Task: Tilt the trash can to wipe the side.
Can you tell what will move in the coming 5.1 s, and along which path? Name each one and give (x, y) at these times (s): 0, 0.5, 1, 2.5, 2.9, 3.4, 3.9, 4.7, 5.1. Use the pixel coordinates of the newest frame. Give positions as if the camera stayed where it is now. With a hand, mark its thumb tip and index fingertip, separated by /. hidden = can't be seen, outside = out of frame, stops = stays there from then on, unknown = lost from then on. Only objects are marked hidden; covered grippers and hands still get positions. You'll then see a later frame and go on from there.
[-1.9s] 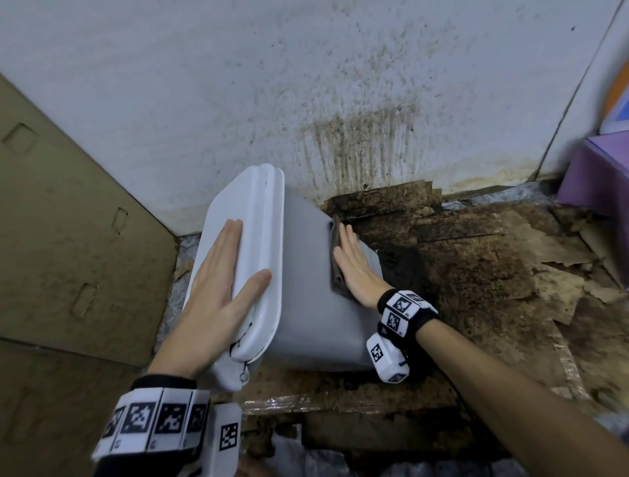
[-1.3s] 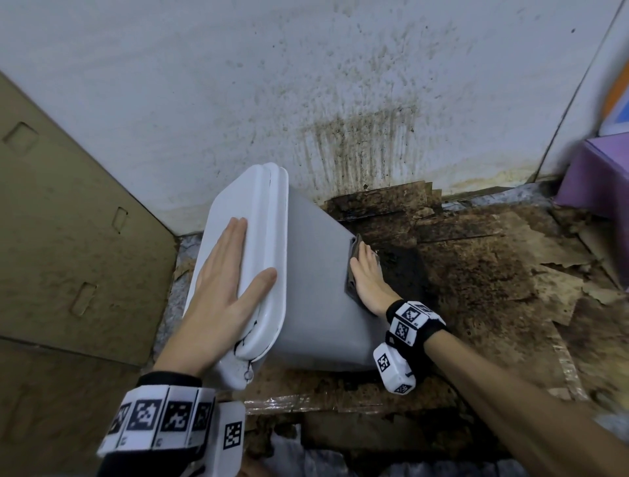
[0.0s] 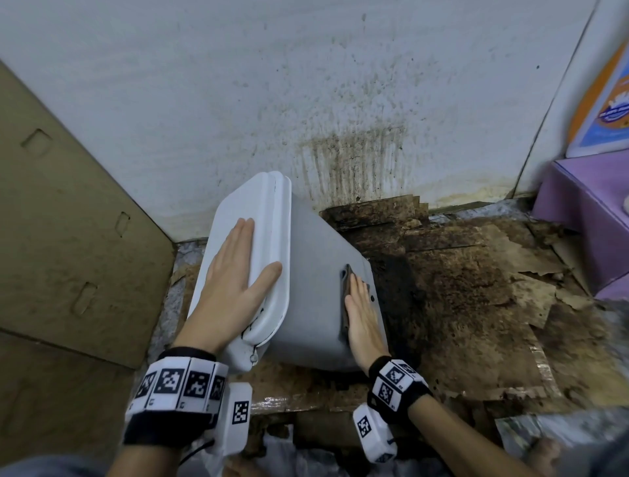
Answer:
grey trash can with white lid: (283, 277) (284, 277) (286, 277) (285, 279) (285, 278) (285, 279) (284, 280) (321, 271) (343, 271)
folded dark grey cloth: (346, 301) (306, 287) (351, 311) (350, 312) (327, 298) (302, 289) (320, 273) (366, 237) (394, 229)
left hand: (275, 262)/(249, 216) (279, 262)/(253, 216) (279, 262)/(254, 215) (275, 262)/(249, 215) (276, 262)/(250, 216) (277, 263)/(249, 217) (278, 262)/(250, 216) (298, 232)/(318, 206) (309, 251)/(282, 237)
right hand: (350, 295)/(353, 272) (319, 284)/(316, 252) (358, 307)/(357, 283) (354, 310)/(355, 285) (329, 297)/(335, 268) (304, 290)/(311, 255) (323, 271)/(317, 250) (343, 235)/(359, 202) (363, 243)/(383, 199)

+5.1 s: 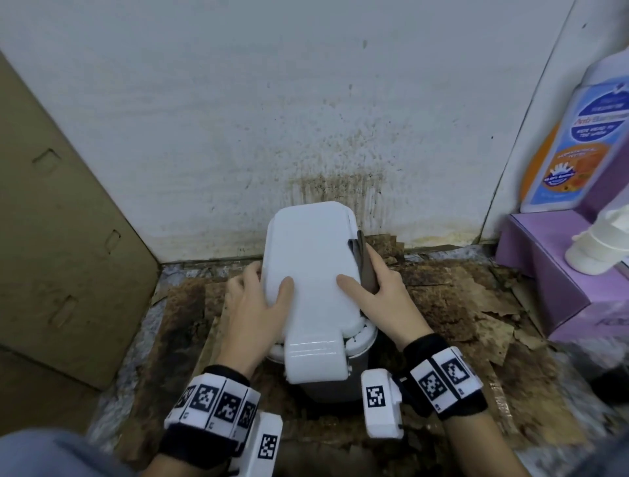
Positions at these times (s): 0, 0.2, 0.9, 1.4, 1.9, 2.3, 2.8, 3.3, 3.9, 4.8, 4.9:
grey trash can with white lid: (317, 297) (325, 297) (318, 297) (320, 302) (318, 299) (318, 298) (314, 307) (312, 308) (321, 307) (326, 307) (329, 307)
folded dark grey cloth: (363, 263) (374, 264) (365, 284) (378, 246) (374, 217) (380, 218) (402, 252) (396, 232) (411, 245) (422, 264) (422, 260)
left hand: (289, 277)/(266, 263) (308, 281)/(279, 269) (292, 275)/(288, 248) (291, 286)/(269, 286) (290, 297)/(263, 293) (286, 298)/(273, 291) (263, 280)/(244, 259) (250, 290)/(221, 293) (252, 272)/(238, 259) (243, 258)/(231, 255) (252, 263)/(226, 258)
right hand: (335, 272)/(356, 236) (346, 273)/(364, 240) (328, 289)/(381, 259) (354, 245)/(389, 221) (349, 219)/(363, 198) (353, 221)/(370, 198) (372, 252)/(413, 235) (380, 228)/(386, 217) (393, 244)/(403, 229) (418, 264)/(421, 249) (415, 260)/(418, 244)

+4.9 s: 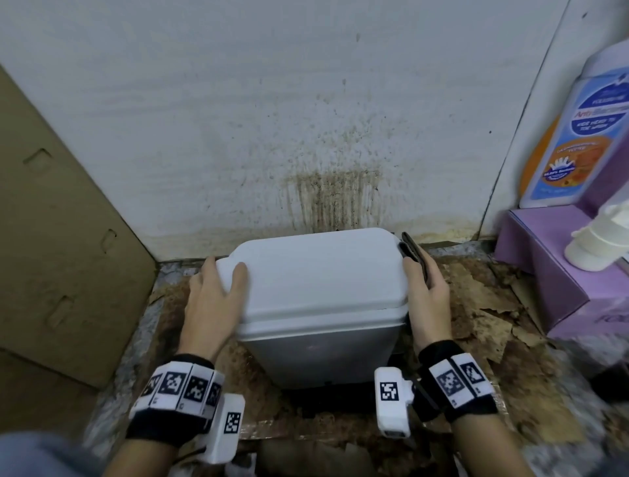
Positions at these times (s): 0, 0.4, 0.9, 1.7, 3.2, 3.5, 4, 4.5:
grey trash can with white lid: (320, 307) (318, 305) (305, 300) (249, 299) stops
folded dark grey cloth: (415, 259) (412, 256) (386, 238) (328, 259) (272, 268) (281, 273) (324, 296) (269, 266)
left hand: (241, 263)/(217, 258) (252, 268)/(230, 261) (227, 257)/(213, 249) (281, 249)/(271, 210) (241, 247)/(238, 212) (241, 245)/(237, 210) (237, 244)/(236, 210) (236, 246)/(235, 212)
right hand: (408, 258)/(411, 242) (398, 255)/(403, 237) (390, 246)/(383, 229) (341, 233)/(330, 221) (280, 266)/(286, 236) (291, 268)/(295, 241) (333, 293)/(335, 272) (278, 262)/(283, 231)

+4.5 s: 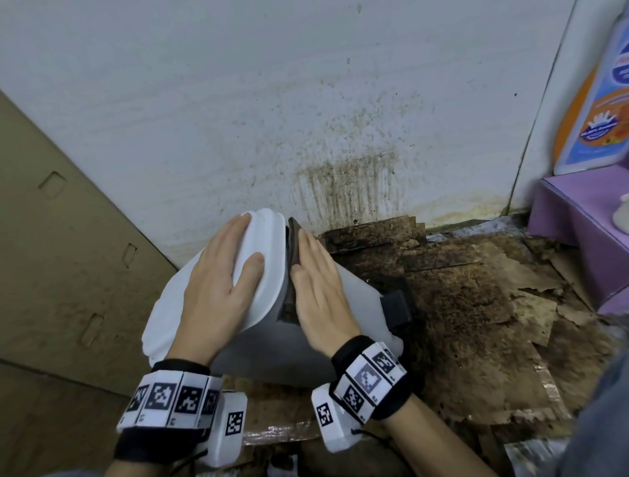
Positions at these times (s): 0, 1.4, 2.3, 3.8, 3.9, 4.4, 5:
folded dark grey cloth: (291, 269) (293, 265) (322, 282) (321, 293) (298, 282) (311, 273) (341, 285)
right hand: (299, 264)/(301, 230) (305, 256)/(299, 221) (332, 270)/(326, 243) (335, 292)/(338, 263) (312, 278)/(316, 246) (322, 263)/(319, 237) (349, 270)/(343, 255)

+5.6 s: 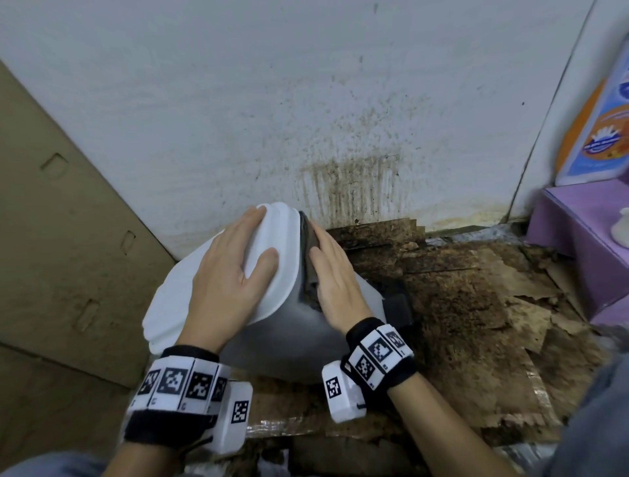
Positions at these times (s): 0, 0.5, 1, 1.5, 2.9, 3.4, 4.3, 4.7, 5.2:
folded dark grey cloth: (309, 261) (349, 290) (295, 267) (341, 301) (352, 305) (304, 274) (347, 289) (307, 268) (327, 292)
left hand: (270, 249)/(263, 207) (261, 244)/(258, 205) (256, 245)/(252, 207) (250, 243)/(247, 205) (258, 242)/(255, 204) (255, 246)/(252, 206) stops
right hand: (318, 249)/(310, 222) (358, 279)/(355, 260) (309, 257)/(307, 227) (356, 299)/(353, 270) (367, 302)/(366, 277) (316, 265)/(323, 238) (358, 278)/(354, 263) (313, 256)/(319, 231) (332, 295)/(339, 263)

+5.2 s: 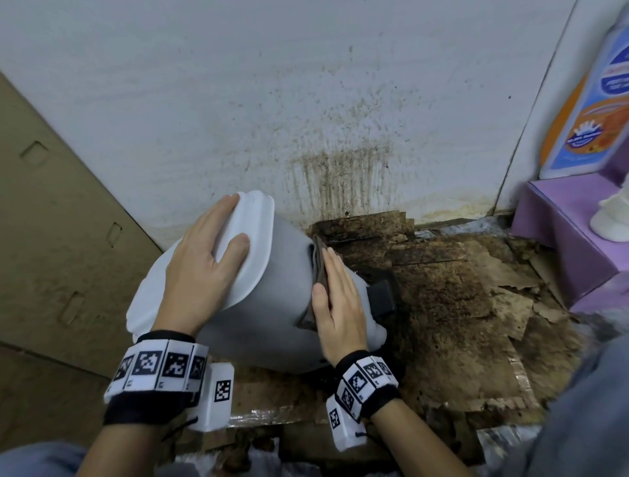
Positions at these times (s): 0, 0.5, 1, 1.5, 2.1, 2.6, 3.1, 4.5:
grey trash can with white lid: (255, 291) (256, 293) (256, 292) (255, 287) (298, 287) (333, 293) (331, 289) (326, 283)
folded dark grey cloth: (316, 281) (340, 300) (325, 266) (305, 236) (381, 225) (422, 233) (431, 252) (411, 230)
left hand: (240, 234)/(236, 194) (241, 234)/(237, 193) (251, 234)/(245, 193) (270, 227)/(276, 195) (263, 247)/(266, 229) (264, 257)/(235, 237) (265, 240)/(239, 208) (290, 260)/(232, 247)
right hand: (321, 283)/(327, 252) (348, 295)/(351, 271) (339, 256)/(325, 244) (314, 209)/(303, 188) (365, 221)/(384, 194) (394, 241)/(421, 208) (396, 256)/(438, 227) (390, 234)/(393, 210)

